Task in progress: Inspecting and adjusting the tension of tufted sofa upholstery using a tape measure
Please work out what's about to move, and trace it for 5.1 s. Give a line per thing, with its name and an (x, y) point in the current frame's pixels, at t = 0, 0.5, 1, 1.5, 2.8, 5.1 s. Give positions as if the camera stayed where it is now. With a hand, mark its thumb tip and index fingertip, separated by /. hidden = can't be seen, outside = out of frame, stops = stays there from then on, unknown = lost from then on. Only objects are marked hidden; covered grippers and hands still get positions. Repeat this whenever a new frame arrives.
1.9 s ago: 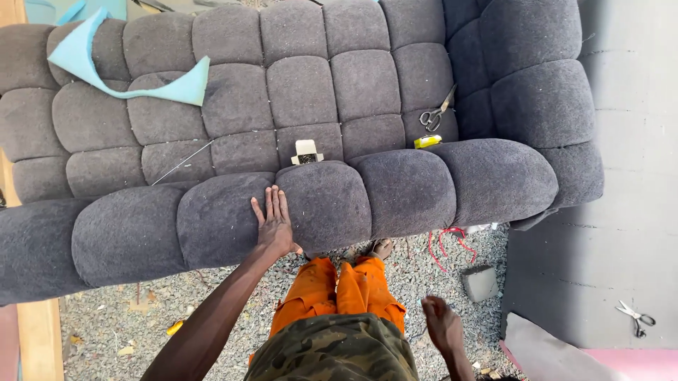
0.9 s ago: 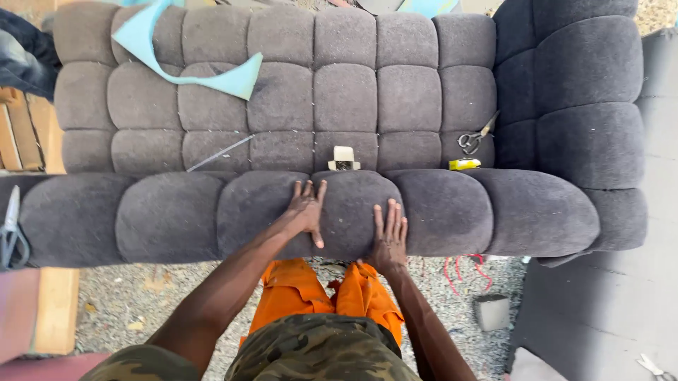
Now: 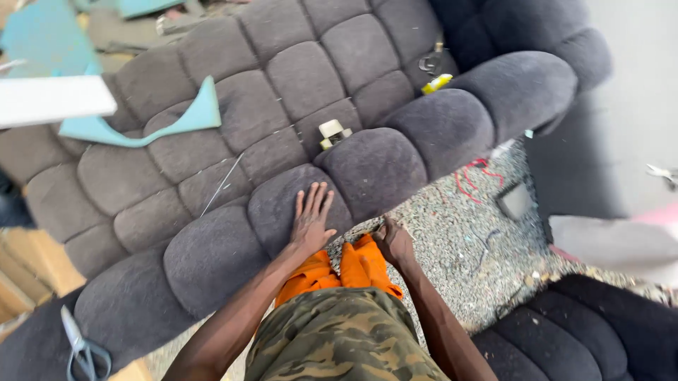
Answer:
left hand: (333, 231)/(331, 191) (338, 225)/(337, 186) (336, 225)/(338, 189) (341, 209)/(324, 177) (352, 208)/(323, 169) (340, 217)/(330, 175)
right hand: (375, 236)/(379, 212) (398, 306)/(397, 320) (408, 318)/(398, 318) (374, 247)/(380, 246) (363, 218)/(364, 153) unknown

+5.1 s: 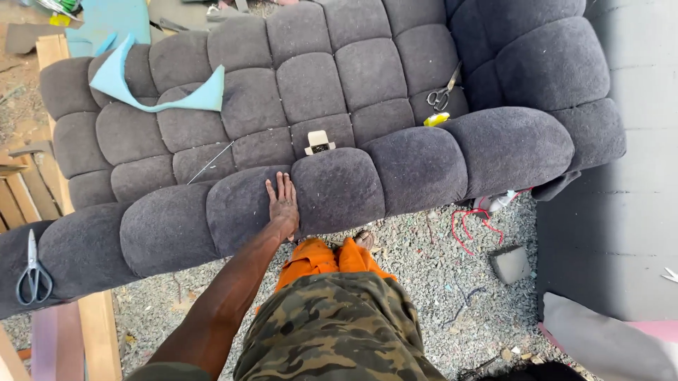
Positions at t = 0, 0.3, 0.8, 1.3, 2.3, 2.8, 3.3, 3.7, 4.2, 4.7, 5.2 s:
left hand: (291, 224)/(292, 182) (310, 236)/(295, 182) (302, 218)/(298, 178) (304, 213)/(297, 174) (305, 228)/(294, 173) stops

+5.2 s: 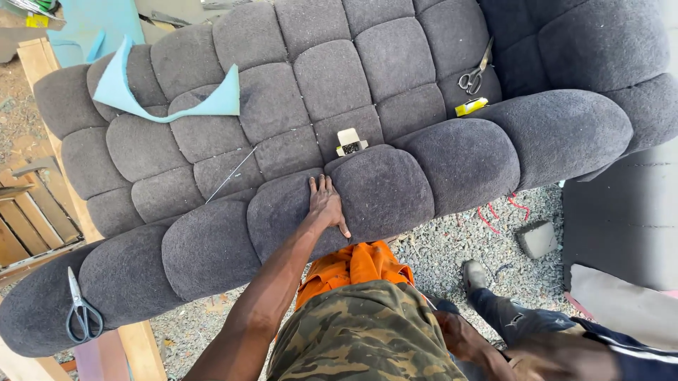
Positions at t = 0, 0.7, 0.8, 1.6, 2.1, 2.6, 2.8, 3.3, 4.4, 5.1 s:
left hand: (349, 237)/(330, 186) (347, 234)/(330, 185) (346, 230)/(331, 185) (342, 225)/(330, 185) (341, 218)/(331, 185) (350, 234)/(331, 184) (346, 231)/(330, 185) (345, 227)/(331, 186) (342, 227)/(331, 186) (349, 235)/(331, 184)
right hand: (427, 329)/(420, 332) (384, 235)/(372, 183) (383, 234)/(365, 175) stops

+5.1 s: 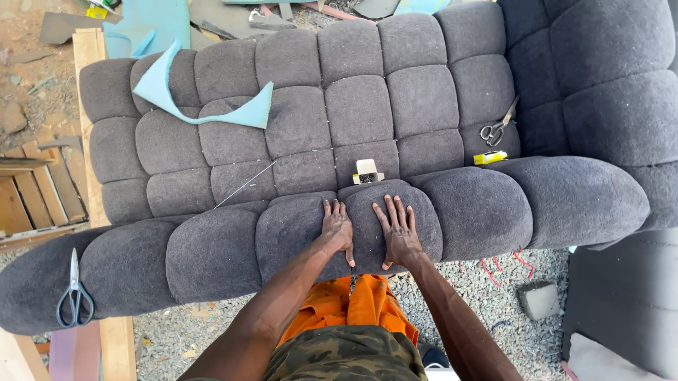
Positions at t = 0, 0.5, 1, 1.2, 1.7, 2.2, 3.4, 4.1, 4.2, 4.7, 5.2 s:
left hand: (351, 265)/(341, 211) (352, 266)/(342, 212) (329, 212)/(332, 204) (350, 241)/(348, 216) (353, 250)/(347, 216) (354, 259)/(348, 218) (350, 236)/(344, 208) (353, 248)/(347, 210) (354, 252)/(347, 209) (352, 242)/(347, 211) (354, 250)/(346, 205)

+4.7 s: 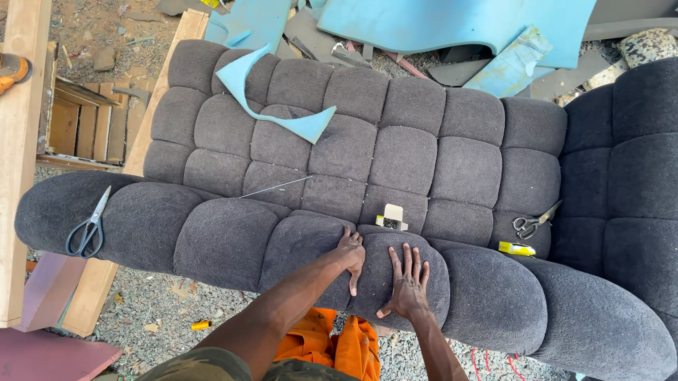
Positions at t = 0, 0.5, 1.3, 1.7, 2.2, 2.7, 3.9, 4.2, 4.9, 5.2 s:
left hand: (354, 280)/(360, 248) (355, 289)/(362, 243) (361, 268)/(359, 238) (357, 300)/(354, 254) (354, 299)/(355, 256) (352, 294)/(356, 255) (355, 277)/(360, 245) (357, 276)/(360, 246) (354, 290)/(365, 243) (355, 290)/(367, 243)

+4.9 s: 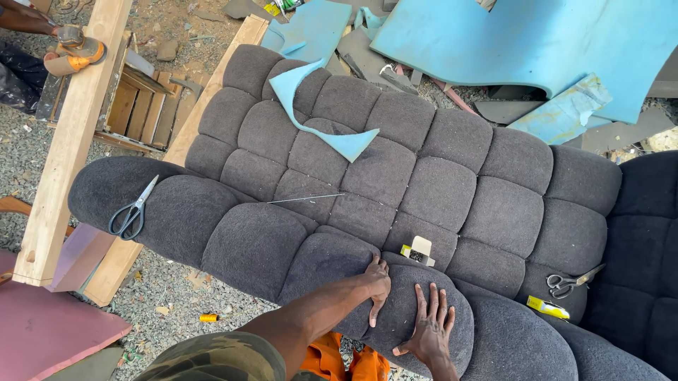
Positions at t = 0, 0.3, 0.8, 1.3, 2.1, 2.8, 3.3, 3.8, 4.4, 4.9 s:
left hand: (373, 323)/(389, 273) (374, 323)/(391, 274) (373, 320)/(386, 272) (374, 325)/(389, 273) (366, 339)/(388, 279) (374, 333)/(390, 283) (381, 310)/(390, 275) (375, 321)/(388, 279) stops

